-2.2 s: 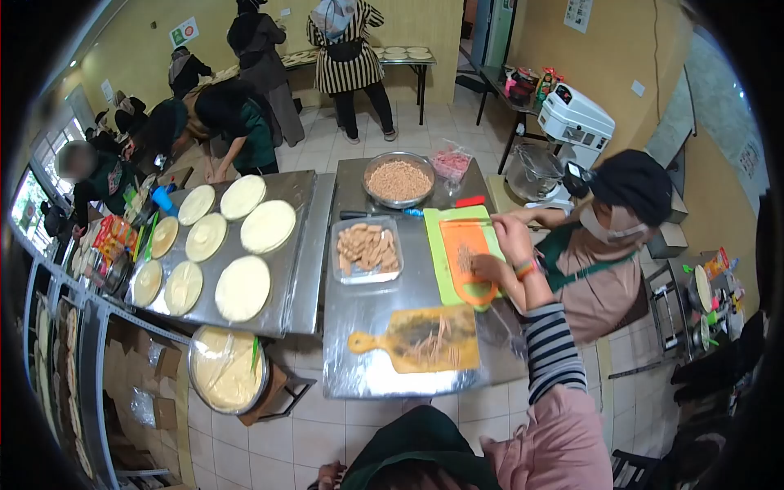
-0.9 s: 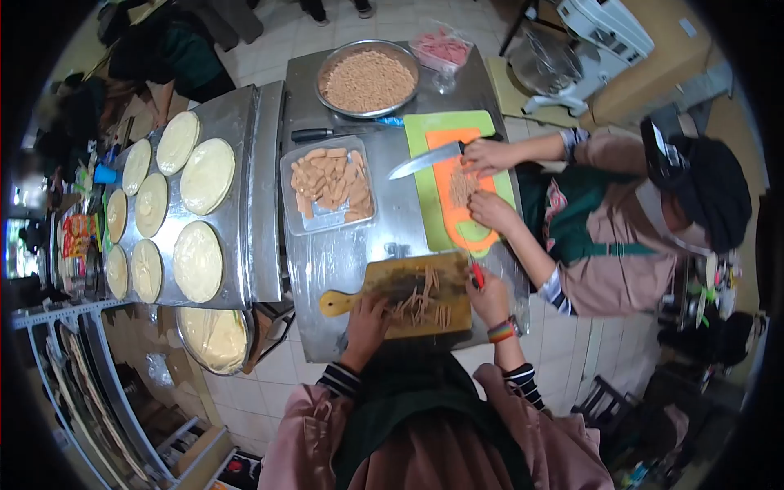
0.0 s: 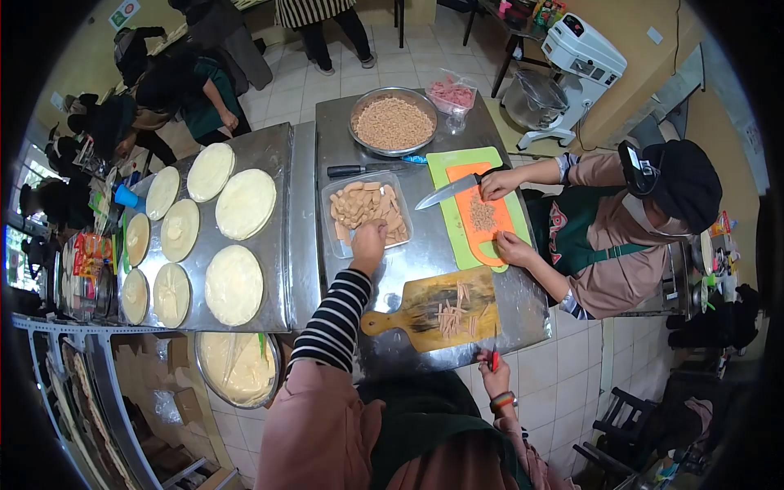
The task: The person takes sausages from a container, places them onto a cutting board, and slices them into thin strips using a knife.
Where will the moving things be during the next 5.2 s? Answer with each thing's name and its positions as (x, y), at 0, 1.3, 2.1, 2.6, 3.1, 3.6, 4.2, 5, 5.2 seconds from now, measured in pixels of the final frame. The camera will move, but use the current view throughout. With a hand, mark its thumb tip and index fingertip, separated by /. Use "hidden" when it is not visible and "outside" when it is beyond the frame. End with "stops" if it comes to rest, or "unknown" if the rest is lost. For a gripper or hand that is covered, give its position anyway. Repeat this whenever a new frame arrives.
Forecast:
red-handled knife: (495, 347) (452, 339) (437, 346) (435, 346) stops
sausage piece: (379, 225) (413, 326) (425, 322) stops
left hand: (385, 227)/(383, 223) (424, 326)/(416, 321) stops
right hand: (482, 362)/(483, 352) (450, 353)/(463, 345) (436, 360)/(445, 351) (435, 359)/(443, 355) stops

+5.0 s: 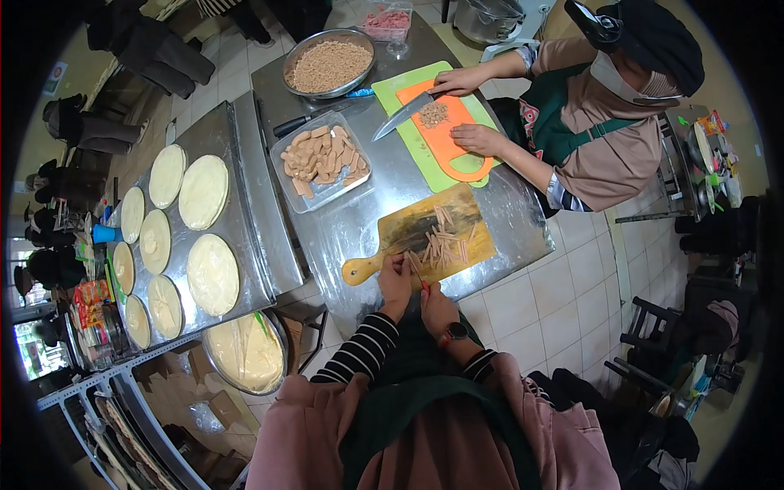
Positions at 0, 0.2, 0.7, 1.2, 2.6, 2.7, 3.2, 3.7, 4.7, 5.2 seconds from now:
red-handled knife: (420, 277) (419, 277) (418, 273) (422, 279) (419, 272) (420, 273) (418, 278) (417, 276) (424, 286) (447, 292)
right hand: (424, 291)/(433, 293) (423, 291)/(433, 292) (421, 286)/(430, 287) (428, 293)/(436, 292) (422, 281)/(430, 282) (424, 286)/(432, 287) (423, 290)/(432, 291) (422, 287)/(430, 289) (431, 301)/(440, 301) (455, 307)/(463, 309)

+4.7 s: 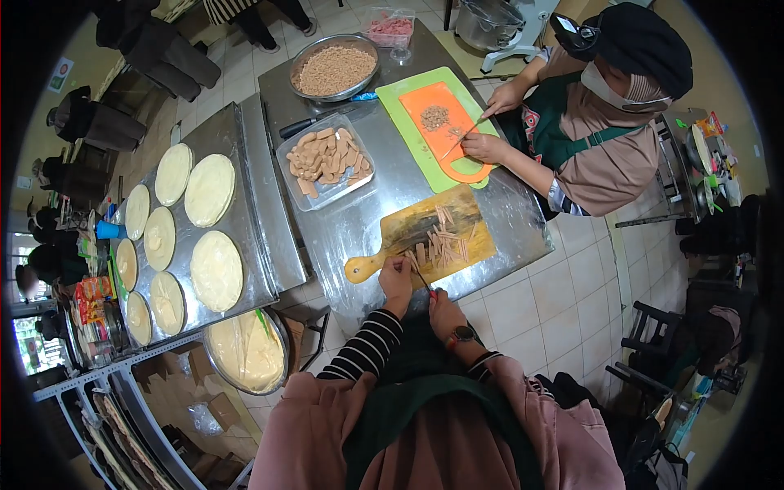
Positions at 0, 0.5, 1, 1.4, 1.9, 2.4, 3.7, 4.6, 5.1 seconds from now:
red-handled knife: (425, 284) (448, 290) (441, 280) (426, 276) stops
right hand: (432, 300)/(441, 300) (456, 304)/(463, 307) (448, 294)/(455, 297) (430, 289)/(439, 291) (432, 293)/(441, 292) (430, 292)/(437, 290) (429, 292)/(437, 293) (427, 289)/(435, 291) (424, 284)/(432, 288)

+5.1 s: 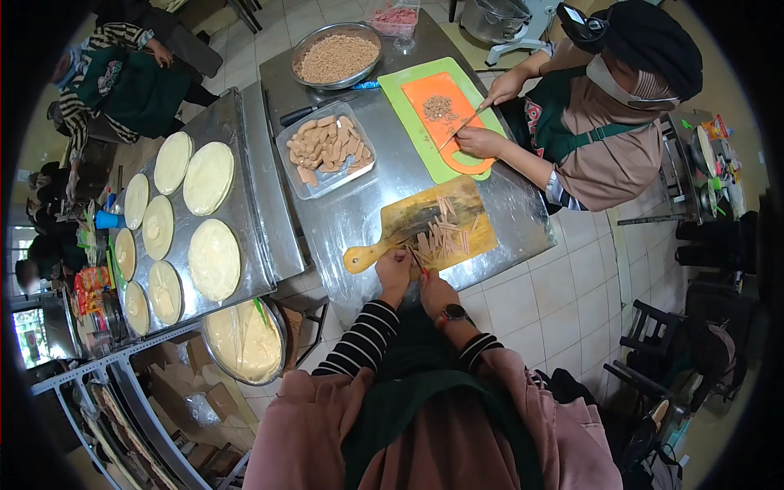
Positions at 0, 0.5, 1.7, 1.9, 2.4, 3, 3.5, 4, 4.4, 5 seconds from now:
red-handled knife: (420, 267) (428, 273) (427, 270) (433, 271) (427, 278) (440, 263) (433, 267) stops
left hand: (407, 254)/(406, 255) (409, 253)/(405, 255) (408, 252)/(405, 255) (416, 245)/(408, 242) (430, 238)/(426, 231) (414, 264)/(408, 256) (420, 265)/(413, 251) (420, 256)/(418, 252) stops
right hand: (423, 275)/(431, 279) (437, 288)/(445, 287) (434, 281)/(442, 283) (438, 282)/(446, 282) (432, 289)/(442, 289) (447, 274)/(455, 276) (441, 282)/(449, 284) (441, 279)/(449, 281) (438, 279)/(446, 282) (433, 279)/(441, 281)

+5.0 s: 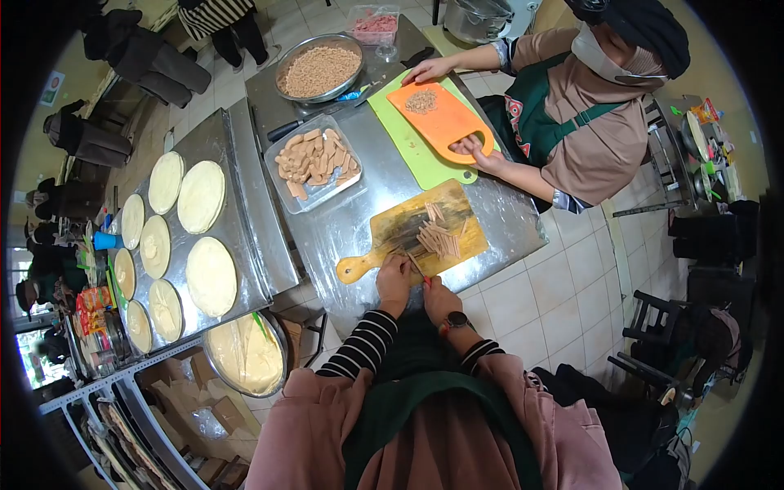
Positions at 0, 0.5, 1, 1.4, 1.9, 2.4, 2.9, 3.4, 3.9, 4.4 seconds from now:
red-handled knife: (421, 272) (424, 276) (422, 276) (424, 279) (445, 259) (455, 257) (472, 271) (462, 269) (456, 268) (445, 272)
sausage piece: (412, 262) (413, 264) (412, 266) (415, 267) (432, 247) hidden hidden hidden hidden hidden
sausage piece: hidden hidden hidden hidden hidden hidden hidden hidden (290, 158) (337, 187)
left hand: (409, 263)/(406, 261) (407, 263)/(405, 261) (409, 266)/(406, 266) (410, 266)/(407, 266) (427, 249)/(424, 244) (438, 241)/(415, 227) (334, 165)/(328, 161) (321, 154)/(310, 147) (299, 163)/(287, 159) (342, 201)/(337, 195)
right hand: (426, 284)/(434, 286) (430, 288)/(439, 289) (428, 286)/(437, 289) (429, 291)/(439, 292) (450, 267)/(460, 270) (467, 279)/(482, 271) (480, 294)/(494, 287) (472, 294)/(486, 287) (466, 292)/(479, 284) (452, 292)/(460, 283)

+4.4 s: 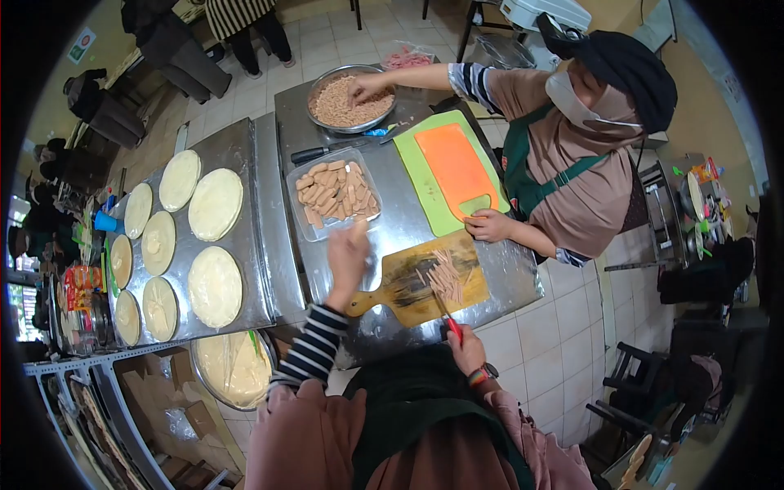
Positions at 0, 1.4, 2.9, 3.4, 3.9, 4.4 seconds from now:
red-handled knife: (446, 314) (422, 312) (424, 316) (420, 311) (423, 320) (423, 318)
sausage piece: (360, 224) (412, 304) stops
left hand: (364, 238)/(359, 231) (413, 300)/(409, 301) stops
right hand: (451, 333)/(458, 325) (429, 326)/(434, 328) (430, 330)/(435, 331) (425, 326)/(431, 329) (430, 334)/(437, 335) (428, 331)/(435, 334)

